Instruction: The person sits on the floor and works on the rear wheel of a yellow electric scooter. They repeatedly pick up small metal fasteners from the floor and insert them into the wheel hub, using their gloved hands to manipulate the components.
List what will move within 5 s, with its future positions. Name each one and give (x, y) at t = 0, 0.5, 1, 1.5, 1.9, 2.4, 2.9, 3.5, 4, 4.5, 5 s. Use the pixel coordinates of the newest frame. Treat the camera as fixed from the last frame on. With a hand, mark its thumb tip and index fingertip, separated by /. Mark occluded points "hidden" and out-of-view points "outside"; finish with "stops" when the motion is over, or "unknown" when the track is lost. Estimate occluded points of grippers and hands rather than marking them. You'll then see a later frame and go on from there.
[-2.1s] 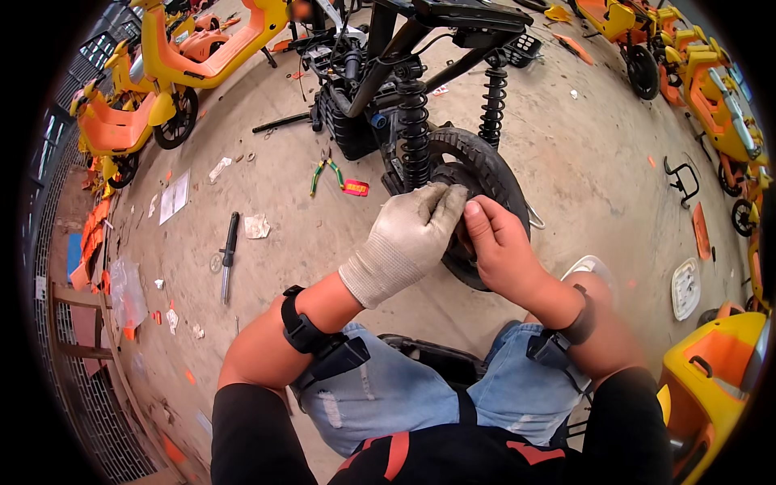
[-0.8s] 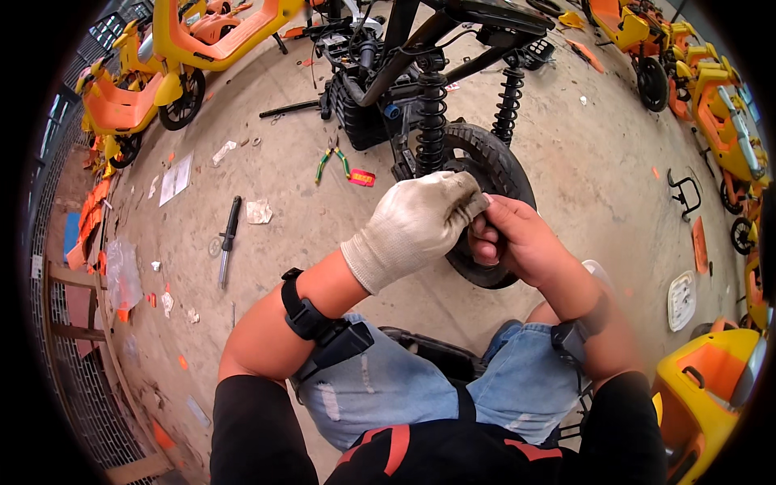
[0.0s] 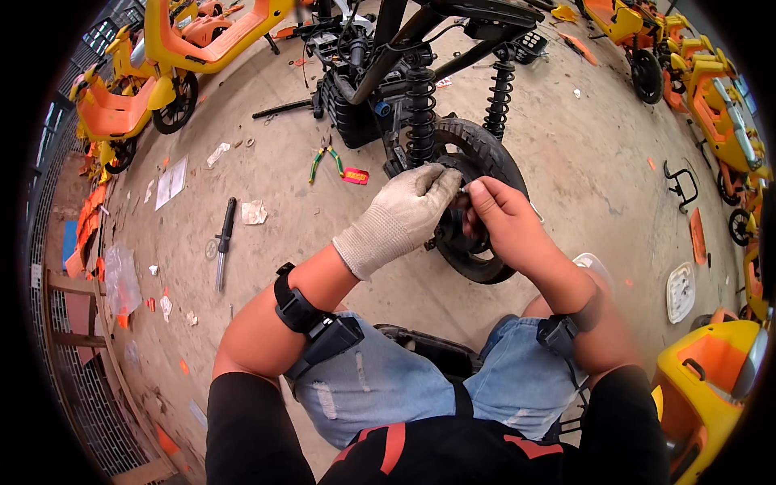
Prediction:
small threaded metal rod with nut: (464, 188) (466, 191) (472, 189) (469, 194) (476, 188) (479, 194) (492, 206) (489, 196) (483, 201) (484, 186) (483, 198)
left hand: (455, 175)/(450, 185) (459, 187)/(449, 189) (470, 196)/(461, 194) (463, 185)/(465, 213) (462, 197)/(462, 185) (469, 204)/(469, 187) (487, 208)/(480, 228) (483, 214)/(481, 197) (474, 202)/(471, 187) (466, 195)/(469, 176) (474, 208)/(471, 198)
right hand: (470, 185)/(464, 208) (468, 184)/(456, 213) (475, 181)/(475, 215) (469, 201)/(478, 206) (487, 170)/(479, 209) (487, 175)/(482, 210) (490, 205)/(497, 217) (491, 180)/(494, 225) (494, 184)/(486, 219) (504, 170)/(491, 211) (488, 185)/(482, 222)

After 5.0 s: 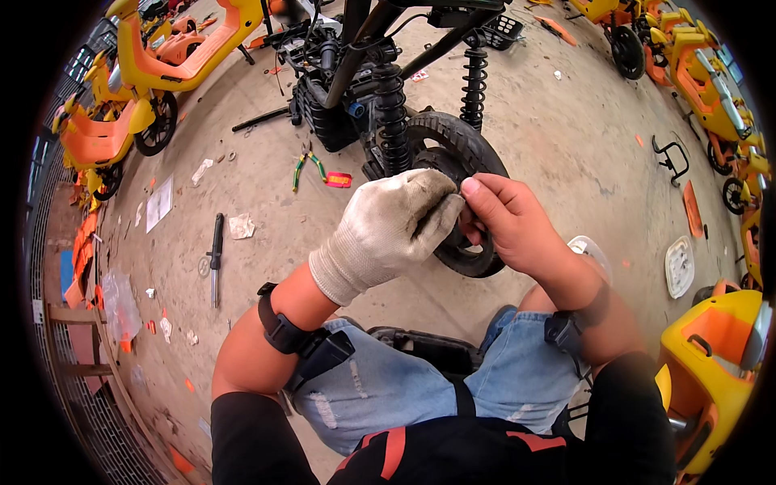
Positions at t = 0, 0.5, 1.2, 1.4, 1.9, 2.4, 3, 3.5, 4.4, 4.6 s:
small threaded metal rod with nut: (461, 194) (456, 204) (461, 189) (459, 195) (468, 211) (462, 204) (461, 199) (458, 211) (453, 201) (459, 201)
left hand: (452, 205)/(448, 195) (447, 214)/(450, 231) (446, 200)/(448, 184) (446, 203)/(449, 185) (460, 216)/(462, 237) (448, 211)/(446, 192) (441, 209)/(447, 190) (447, 212)/(441, 205) (447, 211)/(447, 192) (449, 212)/(448, 199)
right hand: (464, 179)/(463, 218) (458, 209)/(464, 200) (466, 173)/(462, 216) (464, 174)/(461, 213) (466, 216)/(471, 222) (478, 175)/(462, 208) (468, 193)/(459, 209) (459, 223)/(460, 217) (464, 189)/(465, 232) (466, 190)/(469, 238)

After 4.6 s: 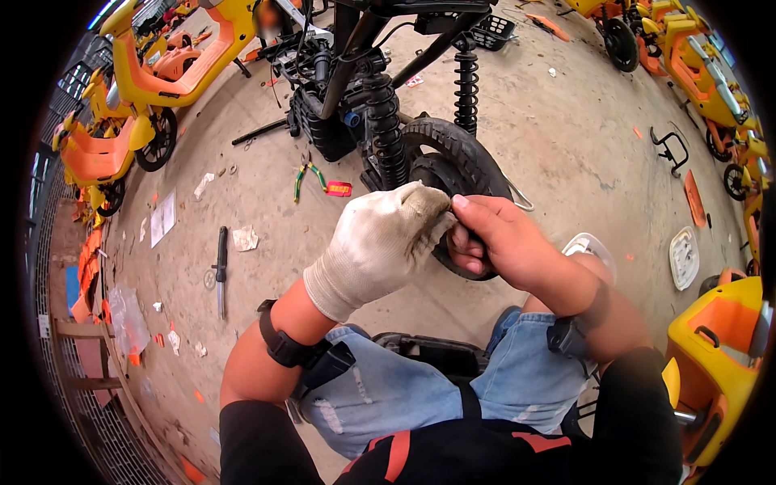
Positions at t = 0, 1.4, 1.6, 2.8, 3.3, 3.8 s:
small threaded metal rod with nut: (451, 207) hidden hidden (417, 190) (434, 211) (447, 198)
left hand: (441, 218)/(440, 206) (420, 208)/(416, 197) (415, 207)/(414, 196) (404, 198)/(405, 193) (424, 210)/(428, 225) (436, 200)/(437, 203)
right hand: (457, 196)/(463, 243) (432, 190)/(428, 227) (427, 186)/(421, 227) (428, 188)/(423, 227) (437, 225)/(447, 231) (465, 177)/(451, 214)

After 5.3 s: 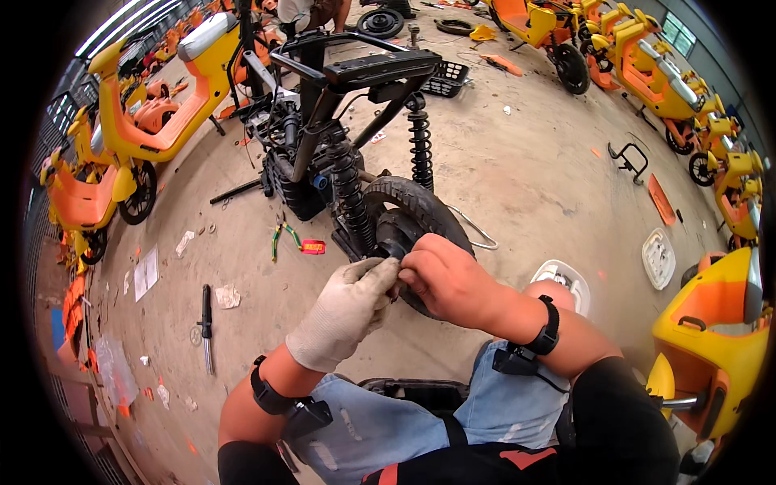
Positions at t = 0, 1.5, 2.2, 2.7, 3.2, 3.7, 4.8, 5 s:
small threaded metal rod with nut: (399, 267) (410, 257) (419, 264) (411, 257) (413, 259) (414, 262) (408, 256) (404, 252)
left hand: (395, 259)/(399, 280) (396, 258)/(397, 258) (406, 273)/(406, 262) (401, 260)/(401, 252) (405, 269)/(401, 253) (404, 262)/(409, 270) (401, 261)/(397, 255) (396, 257)/(395, 252)
right hand: (402, 272)/(409, 266) (411, 257)/(409, 253) (418, 272)/(420, 255) (413, 266)/(411, 246) (418, 243)/(421, 275) (411, 267)/(417, 268) (412, 254)/(411, 258) (416, 251)/(411, 249)

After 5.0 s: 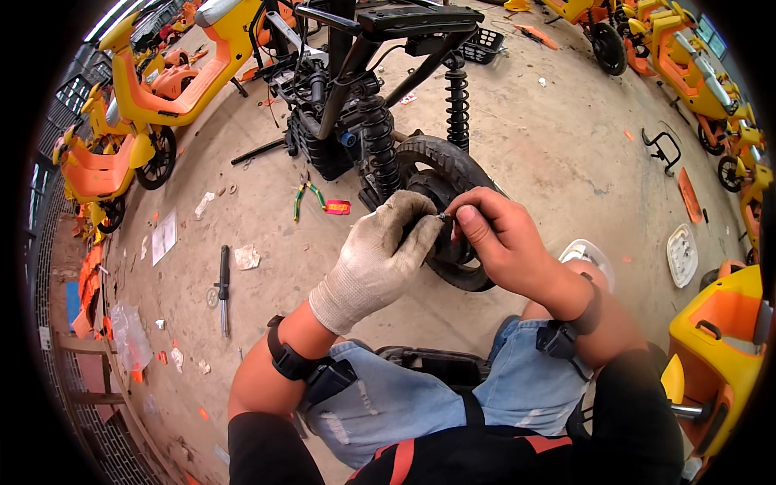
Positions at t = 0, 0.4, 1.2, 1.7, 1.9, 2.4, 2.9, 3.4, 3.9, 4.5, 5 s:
small threaded metal rod with nut: (443, 216) (442, 217) (438, 219) (437, 221) (445, 219) (445, 218) (438, 218) (432, 218) (425, 218) (435, 219) (429, 220)
left hand: (434, 221)/(431, 215) (435, 223)/(429, 213) (429, 226)/(429, 219) (435, 229)/(432, 219) (439, 225)/(438, 222) (436, 219)/(441, 223) (417, 221)/(413, 214) (413, 216)/(406, 212) (420, 223)/(421, 219) (433, 225)/(429, 229) (425, 217)/(434, 236)
right hand: (456, 215)/(449, 213) (451, 229)/(451, 213) (447, 228)/(451, 216) (444, 215)/(443, 239) (453, 210)/(455, 237) (447, 227)/(447, 224) (442, 212)/(442, 232) (432, 206)/(429, 241) (428, 213)/(427, 237) (437, 212)/(441, 246) (437, 223)/(450, 232)

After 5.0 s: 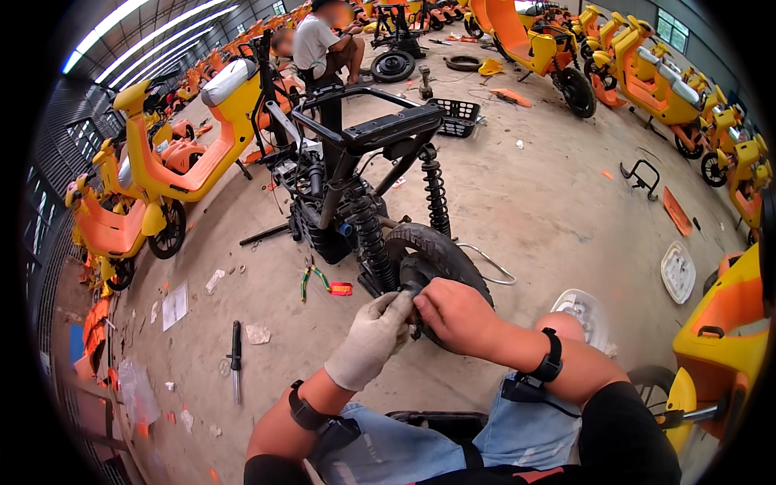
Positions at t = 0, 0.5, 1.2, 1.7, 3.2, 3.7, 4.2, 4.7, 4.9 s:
small threaded metal rod with nut: (412, 297) (424, 298) (432, 299) (422, 301) (421, 301) (432, 299) (427, 299) (420, 294) (427, 299)
left hand: (409, 296)/(418, 310) (423, 304)/(423, 310) (427, 305)/(424, 302) (416, 295)/(423, 305) (416, 296)/(425, 308) (419, 301)/(420, 295) (421, 298)/(423, 306) (412, 290)/(415, 301) (418, 297)/(419, 298)
right hand: (418, 299)/(431, 305) (427, 299)/(435, 320) (435, 290)/(447, 317) (421, 307)/(435, 312) (423, 311)/(427, 301) (435, 278)/(432, 310) (427, 295)/(430, 315) (424, 291)/(426, 301) (431, 285)/(428, 312)

